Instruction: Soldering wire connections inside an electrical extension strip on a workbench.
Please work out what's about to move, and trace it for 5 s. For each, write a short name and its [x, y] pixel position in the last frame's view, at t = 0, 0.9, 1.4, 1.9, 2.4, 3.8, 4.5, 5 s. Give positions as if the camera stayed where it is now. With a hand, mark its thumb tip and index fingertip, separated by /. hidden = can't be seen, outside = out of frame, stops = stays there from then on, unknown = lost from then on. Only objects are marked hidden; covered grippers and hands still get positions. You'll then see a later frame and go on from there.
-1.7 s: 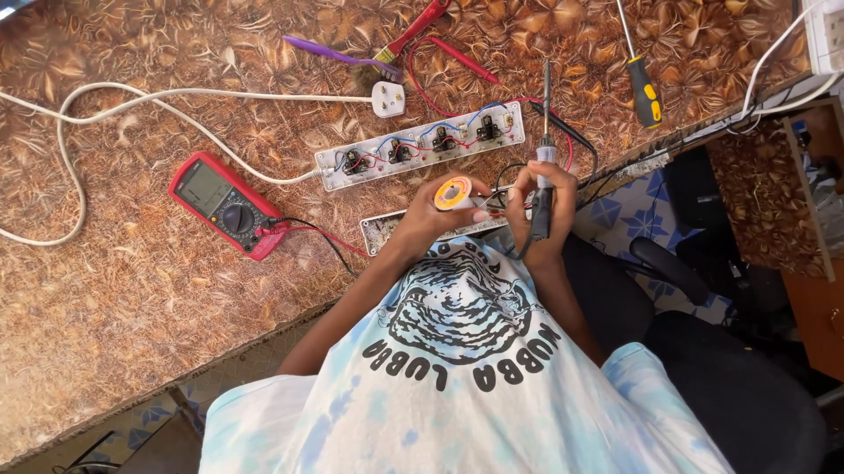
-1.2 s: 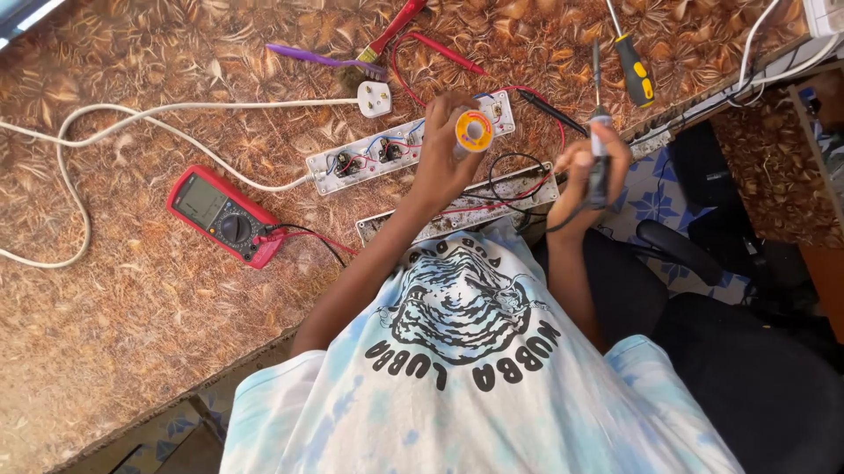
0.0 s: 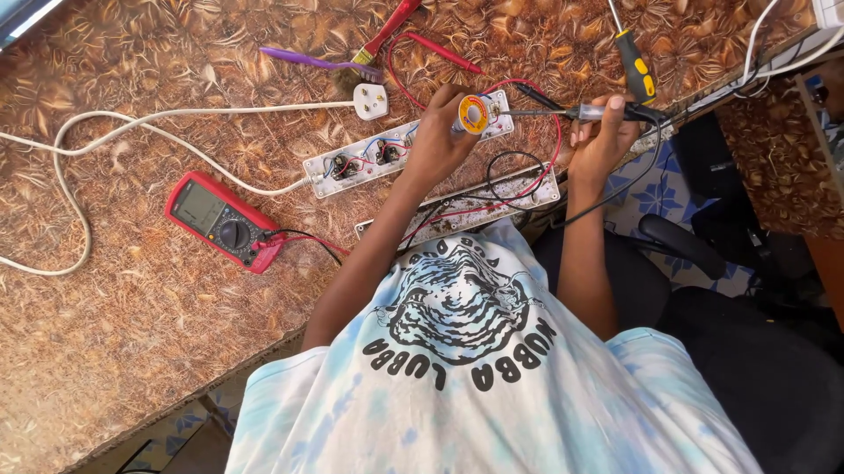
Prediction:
soldering iron: [585, 113] [584, 118] [585, 117] [585, 117] [606, 117] [567, 86] stops
right hand: [617, 102]/[594, 112] [609, 111]/[596, 109] [605, 112]/[598, 115] [603, 113]/[596, 114] [604, 131]/[613, 115] [624, 66]/[600, 70] [619, 66]/[603, 59] [618, 64]/[599, 57]

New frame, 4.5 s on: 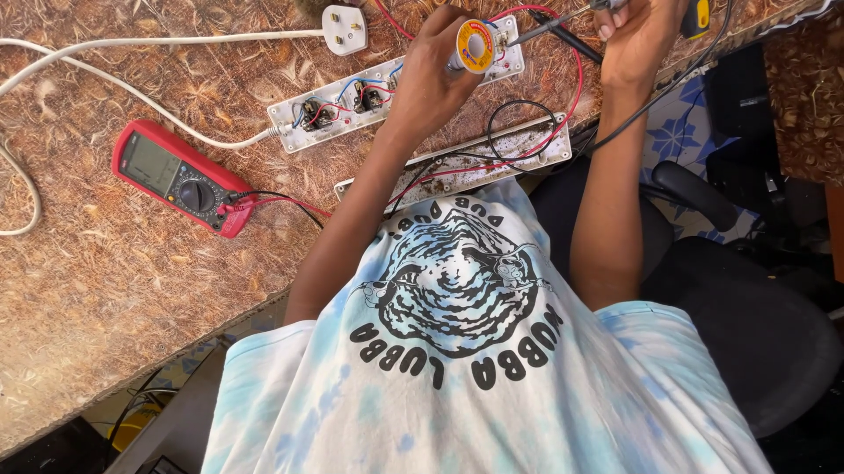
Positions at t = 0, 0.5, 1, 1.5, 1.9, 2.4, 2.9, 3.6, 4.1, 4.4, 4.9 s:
soldering iron: [596, 5] [600, 2] [603, 1] outside outside outside outside outside outside outside outside
left hand: [480, 65]/[482, 47] [480, 68]/[483, 45] [483, 66]/[489, 43] [487, 65]/[488, 46] [485, 64]/[489, 46] [488, 61]/[483, 47] [485, 60]/[490, 37] [485, 62]/[492, 41] [492, 45]/[494, 25] [489, 39]/[493, 16] [495, 39]/[491, 19]

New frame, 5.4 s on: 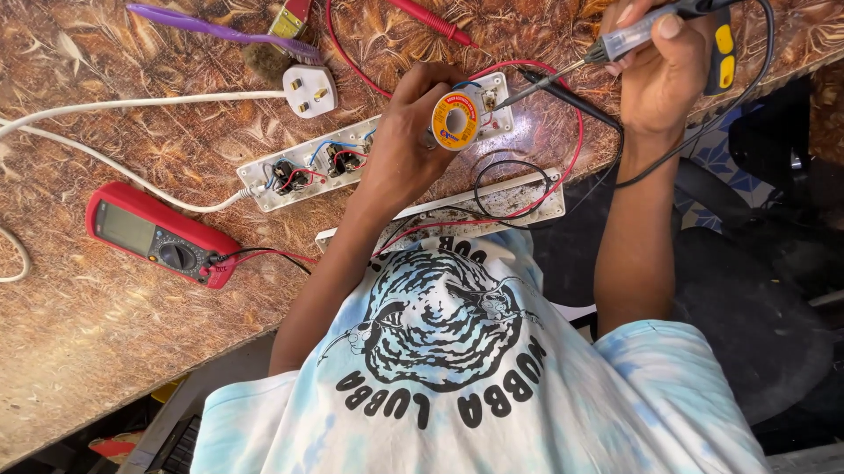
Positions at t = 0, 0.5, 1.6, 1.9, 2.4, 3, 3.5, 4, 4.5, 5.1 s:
yellow solder wire spool: [455, 121] [455, 124] [450, 121] [452, 127] [455, 127] [454, 128] [432, 117] [396, 80] [389, 125] [389, 125]
soldering iron: [617, 42] [615, 43] [614, 44] [611, 46] [610, 45] [611, 48] [617, 40] [627, 26] [622, 26] [619, 26]
left hand: [467, 127]/[466, 105] [475, 128]/[466, 108] [460, 130]/[468, 86] [469, 123]/[467, 107] [463, 120]/[465, 104] [468, 126]/[470, 102] [475, 114]/[460, 88] [409, 68]/[382, 27] [448, 123]/[457, 110] [467, 134]/[463, 123]
right hand: [658, 23]/[626, 31] [658, 22]/[626, 32] [660, 23]/[628, 33] [656, 24]/[622, 37] [652, 25]/[621, 36] [653, 28]/[625, 37] [660, 28]/[642, 39] outside/[650, 48] [717, 4]/[657, 30] [715, 5]/[658, 36]

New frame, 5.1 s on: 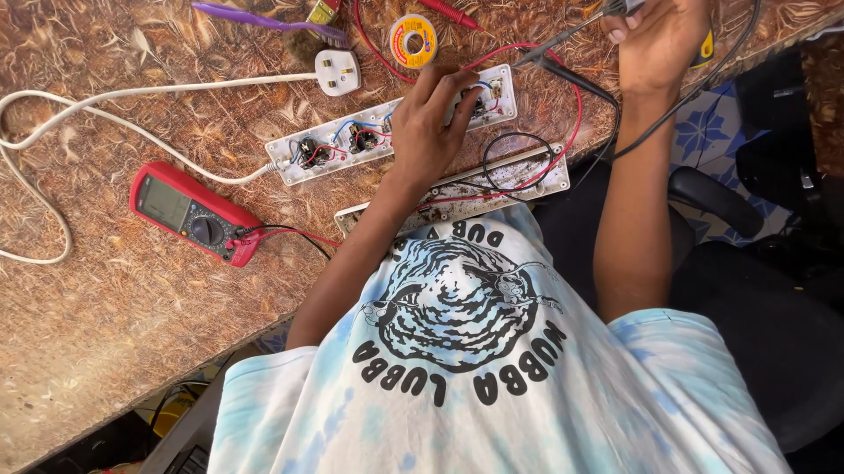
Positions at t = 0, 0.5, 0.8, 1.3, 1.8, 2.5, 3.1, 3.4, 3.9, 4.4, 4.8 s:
soldering iron: [613, 7] [615, 1] [617, 1] outside outside stops
left hand: [478, 89]/[475, 79] [484, 97]/[475, 94] [472, 81]/[466, 80] [477, 79]/[480, 76] [483, 86]/[484, 85] [481, 129]/[491, 100] [414, 107]/[466, 75] [413, 78]/[428, 68] [478, 102]/[482, 88] [471, 89]/[488, 77] [485, 97]/[493, 92]

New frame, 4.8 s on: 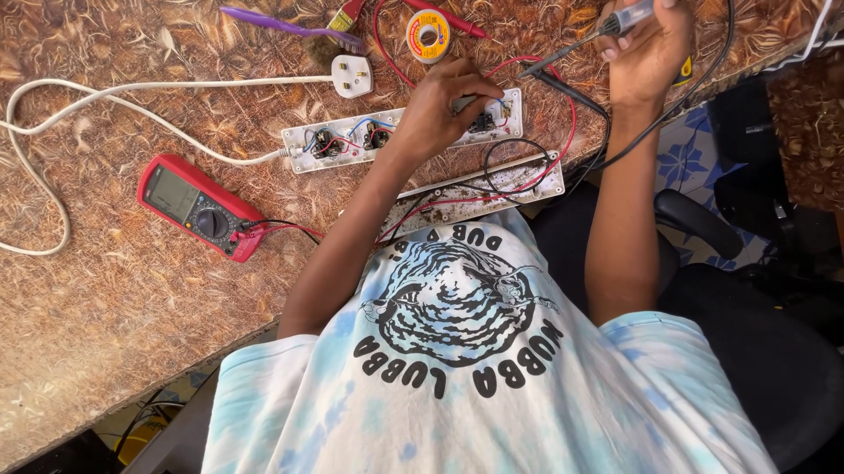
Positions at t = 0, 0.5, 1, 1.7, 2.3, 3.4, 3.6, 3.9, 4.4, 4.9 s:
soldering iron: [624, 18] [630, 36] [637, 102] [649, 100] stops
opened white extension strip: [402, 130] [398, 135] [392, 138] [396, 144] [406, 149] [400, 139] stops
left hand: [492, 101]/[499, 96] [495, 108]/[494, 102] [502, 117]/[488, 109] [462, 94]/[488, 105] [492, 140]/[501, 125] [478, 120]/[497, 108] [480, 115]/[493, 114] [485, 115]/[494, 120] [484, 114]/[497, 113] [492, 121]/[496, 122]
right hand: outside/[642, 30] [658, 19]/[647, 26] [671, 95]/[651, 94] [680, 94]/[657, 94] stops

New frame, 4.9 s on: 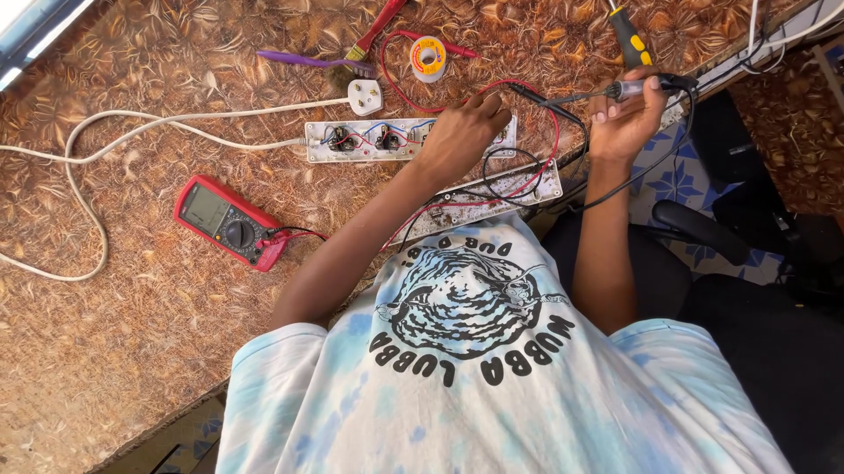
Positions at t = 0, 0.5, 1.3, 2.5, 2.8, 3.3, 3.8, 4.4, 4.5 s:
soldering iron: [626, 90] [625, 90] [624, 90] [624, 90] [624, 89] [623, 90] [623, 91] [616, 96] [607, 99]
left hand: [489, 124]/[493, 124] [480, 125]/[493, 124] [499, 159]/[495, 127] [498, 148]/[490, 120] [497, 144]/[488, 117] [492, 128]/[489, 124] [500, 133]/[500, 132] [495, 160]/[503, 131] [492, 153]/[500, 132]
right hand: [648, 80]/[630, 84] [647, 80]/[629, 85] [648, 79]/[628, 85] [647, 80]/[627, 85] [645, 79]/[627, 84] [645, 80]/[627, 86] [646, 81]/[628, 87] [635, 84]/[624, 90] [626, 87]/[615, 91]

